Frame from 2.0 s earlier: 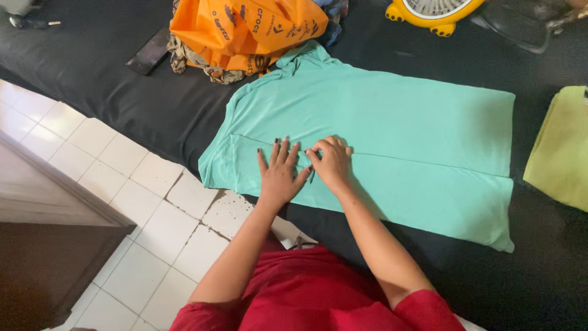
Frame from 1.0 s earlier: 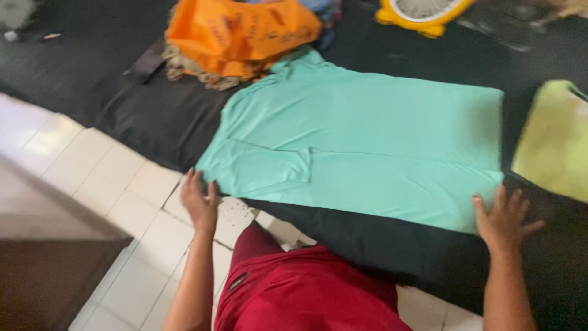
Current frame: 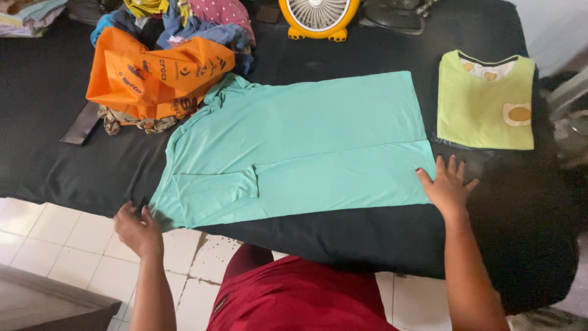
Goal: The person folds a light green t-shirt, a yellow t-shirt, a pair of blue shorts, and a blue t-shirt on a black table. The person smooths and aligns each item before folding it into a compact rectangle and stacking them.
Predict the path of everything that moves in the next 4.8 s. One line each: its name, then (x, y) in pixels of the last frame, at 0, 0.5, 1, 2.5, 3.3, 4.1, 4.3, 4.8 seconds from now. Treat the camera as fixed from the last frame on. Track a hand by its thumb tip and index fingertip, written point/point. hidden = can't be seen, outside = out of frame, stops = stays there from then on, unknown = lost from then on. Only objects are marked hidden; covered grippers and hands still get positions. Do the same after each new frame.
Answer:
light green t-shirt: (294, 149) (295, 144) (281, 132) (275, 138) (281, 152) (292, 147) (287, 146) (278, 180)
left hand: (144, 206)/(132, 202) (225, 128)/(207, 114) (206, 100)/(185, 93) (200, 201)/(209, 174) (200, 181)/(204, 159) (191, 91)/(185, 86) (190, 90)/(188, 84) (179, 186)/(178, 184)
right hand: (417, 170)/(439, 156) (363, 118)/(379, 98) (371, 70)/(389, 55) (394, 188)/(386, 164) (401, 167)/(399, 152) (401, 78)/(402, 73) (407, 81)/(409, 76) (446, 165)/(438, 159)

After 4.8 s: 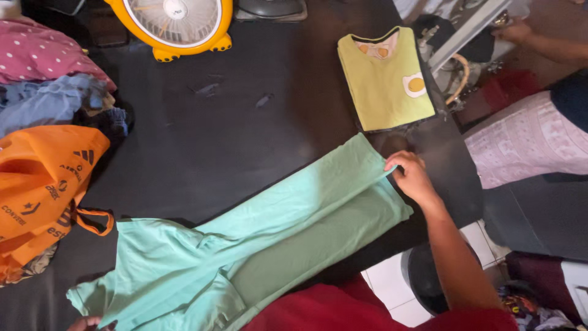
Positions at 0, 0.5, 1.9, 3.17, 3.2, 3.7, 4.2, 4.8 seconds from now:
light green t-shirt: (248, 248) (257, 257) (261, 261) (260, 269) (261, 268) (258, 271) (260, 265) (270, 259)
left hand: (121, 310)/(117, 306) (279, 241)/(275, 226) (256, 279)/(252, 266) (83, 290)/(62, 293) (85, 283)/(63, 287) (75, 293)/(49, 296) (125, 318)/(138, 305) outside
right hand: (396, 168)/(389, 166) (278, 222)/(270, 202) (336, 167)/(344, 146) outside outside outside (167, 257)/(156, 238) (197, 270)/(194, 253)

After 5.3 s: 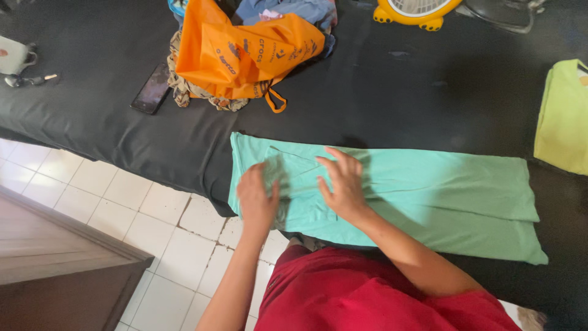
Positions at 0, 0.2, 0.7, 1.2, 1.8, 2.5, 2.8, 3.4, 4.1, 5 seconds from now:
light green t-shirt: (386, 196) (387, 197) (392, 197) (386, 195) (369, 195) (380, 195) (386, 196) (379, 195) (395, 184) (379, 191)
left hand: (275, 183)/(262, 166) (302, 174)/(296, 158) (269, 141)/(266, 138) (327, 171)/(312, 149) (327, 172)/(305, 149) (393, 203)/(396, 188) (392, 199)/(392, 193) (412, 181)/(404, 155) (413, 175)/(406, 150) (409, 177)/(401, 154)
right hand: (319, 180)/(319, 160) (310, 208)/(312, 179) (339, 187)/(338, 169) (335, 173)/(329, 160) (424, 184)/(442, 161) (521, 199)/(534, 189) (531, 200)/(540, 192) (523, 158)/(523, 149) (529, 156)/(531, 153) (550, 153)/(551, 148)

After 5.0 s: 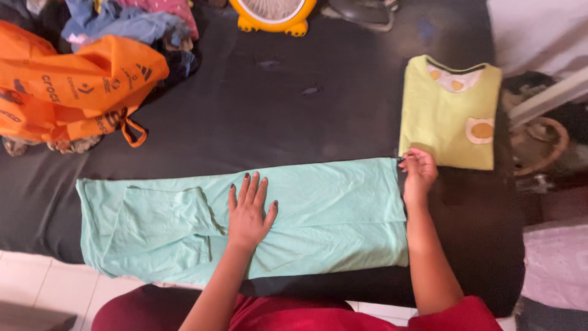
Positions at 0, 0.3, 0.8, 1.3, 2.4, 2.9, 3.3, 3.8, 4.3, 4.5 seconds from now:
light green t-shirt: (248, 222) (241, 224) (227, 229) (258, 214) (167, 229) (230, 201) (271, 194) (270, 190) (259, 196) (259, 191)
left hand: (274, 203)/(263, 179) (268, 205)/(259, 183) (265, 207)/(256, 186) (301, 274)/(289, 236) (132, 280)/(113, 275) (192, 267)/(192, 255) (200, 256)/(206, 247) (225, 170)/(213, 159) (200, 156)/(190, 151) (213, 168)/(194, 148)
right hand: (411, 153)/(412, 147) (398, 213)/(406, 203) (381, 235)/(398, 218) (385, 202)/(393, 191) (249, 213)/(256, 192) (303, 168)/(301, 143) (318, 164)/(330, 141) (239, 250)/(242, 231) (211, 253)/(206, 239) (231, 221)/(225, 206)

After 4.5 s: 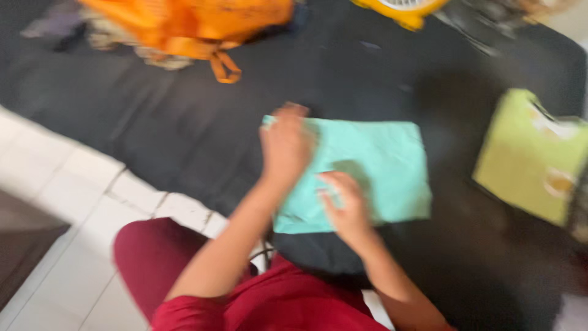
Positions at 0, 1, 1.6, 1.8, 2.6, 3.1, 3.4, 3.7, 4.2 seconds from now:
light green t-shirt: (354, 173) (355, 168) (358, 163) (358, 161) (356, 159) (337, 172) (338, 175) (342, 177) (345, 178)
left hand: (307, 135)/(300, 110) (326, 164)/(311, 137) (324, 169)/(309, 142) (324, 169)/(308, 142) (324, 169)/(309, 142) (316, 177)/(302, 150) (316, 178)/(304, 151) (313, 184)/(298, 155) (315, 188)/(300, 158)
right hand: (320, 193)/(320, 176) (363, 148)/(377, 123) (414, 118)/(415, 118) (412, 107)/(410, 109) (400, 98)/(412, 116) (370, 144)/(378, 125) (373, 156)/(385, 135) (440, 187)/(440, 182) (438, 227)/(443, 226)

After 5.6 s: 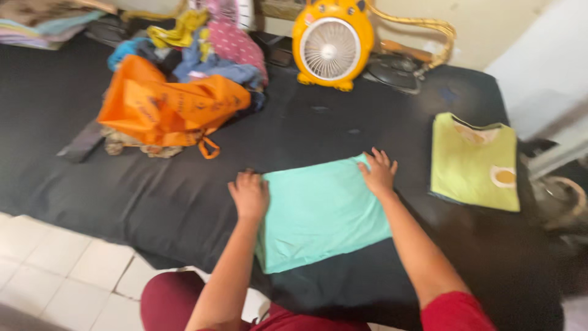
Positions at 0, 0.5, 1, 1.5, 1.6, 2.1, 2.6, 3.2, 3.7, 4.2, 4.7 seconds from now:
light green t-shirt: (322, 211) (312, 134) (284, 201) (288, 198) (289, 198) (290, 198) (285, 205) (288, 202) (286, 204) (288, 202) (283, 203)
left hand: (266, 180)/(257, 172) (215, 149)/(216, 136) (205, 212)/(199, 204) (295, 199)/(284, 179) (285, 186)/(271, 168) (226, 164)/(218, 162) (215, 160)/(213, 162) (218, 160)/(215, 161) (217, 160)/(213, 160) (216, 164)/(207, 156) (210, 177)/(201, 168)
right hand: (355, 158)/(363, 146) (382, 124)/(379, 109) (363, 181)/(362, 164) (295, 187)/(300, 169) (296, 186)/(301, 167) (294, 189)/(299, 170) (330, 154)/(331, 149) (335, 152)/(337, 150) (333, 150)/(335, 148) (337, 152)/(338, 139) (418, 276)/(418, 260)

